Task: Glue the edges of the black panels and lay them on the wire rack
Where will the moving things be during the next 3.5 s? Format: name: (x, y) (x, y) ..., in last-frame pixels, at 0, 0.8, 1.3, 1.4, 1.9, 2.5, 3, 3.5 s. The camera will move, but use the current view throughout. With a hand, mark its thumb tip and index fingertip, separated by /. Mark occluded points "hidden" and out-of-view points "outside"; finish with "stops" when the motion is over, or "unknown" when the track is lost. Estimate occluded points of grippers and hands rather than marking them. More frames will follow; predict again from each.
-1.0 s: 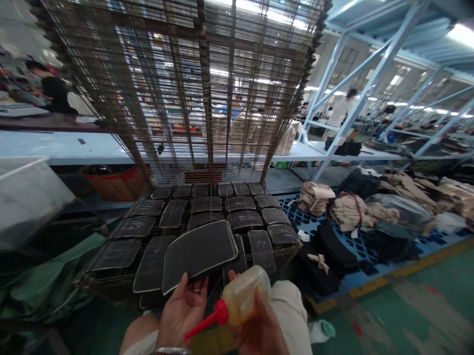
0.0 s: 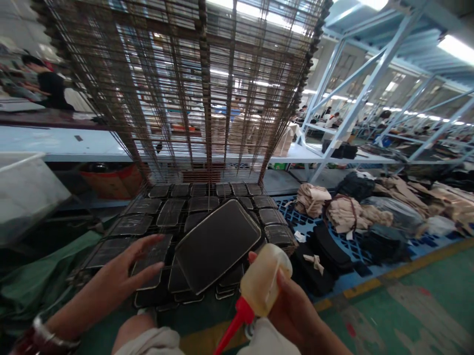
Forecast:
glue squeeze bottle with red nozzle: (262, 282) (288, 233) (295, 220) (293, 227) (296, 229) (293, 264) (292, 292) (272, 298)
black rounded panel: (218, 246) (207, 278) (199, 291) (199, 290) (203, 292) (203, 300) (198, 298) (202, 284)
left hand: (143, 258)/(151, 234) (190, 284)/(196, 247) (173, 305)/(185, 254) (173, 302)/(185, 252) (182, 297)/(194, 261) (199, 279)/(206, 265) (194, 272)/(197, 261) (186, 268)/(191, 255)
right hand: (277, 271)/(258, 259) (300, 231)/(288, 215) (306, 221)/(297, 207) (306, 224)/(296, 207) (308, 229)/(297, 213) (309, 268)/(291, 243) (310, 302)/(284, 264) (288, 293)/(273, 271)

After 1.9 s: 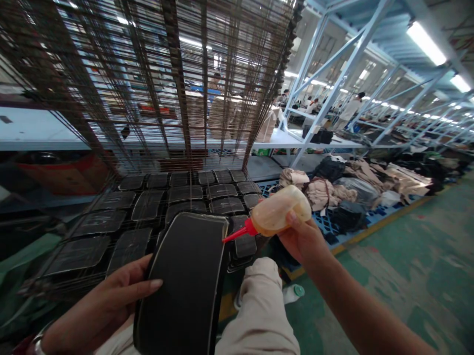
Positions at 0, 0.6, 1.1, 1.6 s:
glue squeeze bottle with red nozzle: (276, 212) (274, 246) (272, 273) (253, 280)
black rounded panel: (184, 284) (183, 293) (177, 291) (182, 276)
left hand: (159, 293)/(173, 254) (177, 273)/(185, 256) (172, 266)/(175, 253) (163, 263)/(168, 249)
right hand: (288, 211)/(278, 196) (288, 249)/(271, 226) (289, 280)/(265, 246) (269, 274)/(255, 254)

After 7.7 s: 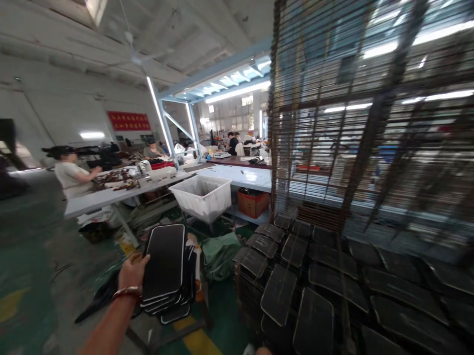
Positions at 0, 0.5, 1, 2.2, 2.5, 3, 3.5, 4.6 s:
black rounded panel: hidden (330, 354) outside outside outside outside hidden outside

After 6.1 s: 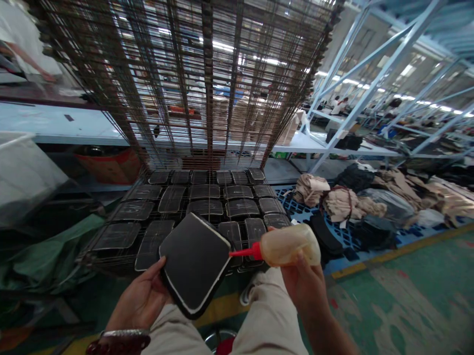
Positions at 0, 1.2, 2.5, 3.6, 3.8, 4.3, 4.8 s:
glue squeeze bottle with red nozzle: (286, 247) (273, 255) (259, 264) (302, 218) (303, 219) (294, 225) (284, 244)
black rounded panel: (194, 262) (192, 256) (216, 248) (197, 271) (193, 276) (196, 276) (191, 283)
left hand: (168, 262)/(175, 251) (167, 263)/(167, 248) (163, 285)/(160, 282) unknown
right hand: (297, 248)/(291, 227) (281, 258)/(276, 235) (269, 251)/(251, 248) (317, 219)/(301, 200) (316, 216)/(302, 202) (304, 220)/(295, 218) (295, 241)/(283, 232)

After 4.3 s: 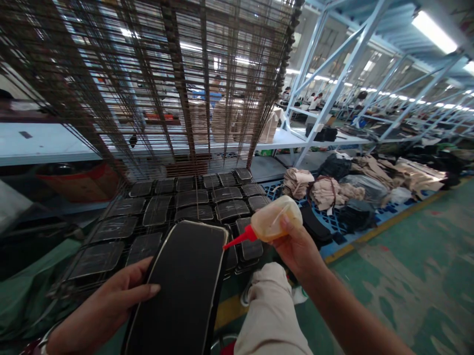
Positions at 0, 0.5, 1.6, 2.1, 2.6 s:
glue squeeze bottle with red nozzle: (273, 221) (264, 242) (262, 280) (245, 232) (252, 243)
black rounded panel: (180, 289) (175, 298) (165, 291) (201, 298) (199, 292)
left hand: (164, 285)/(179, 264) (169, 275)/(180, 260) (158, 264)/(161, 255) (186, 278)/(188, 265) (184, 270)/(188, 259)
right hand: (281, 215)/(275, 214) (273, 237)/(263, 230) (272, 290)/(258, 256) (252, 228)/(249, 224) (258, 243)/(250, 228)

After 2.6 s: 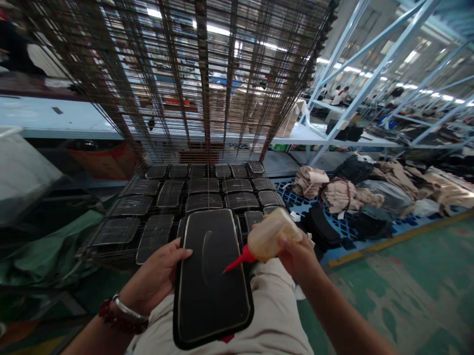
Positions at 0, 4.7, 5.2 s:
black rounded panel: (212, 275) (236, 169) (236, 169)

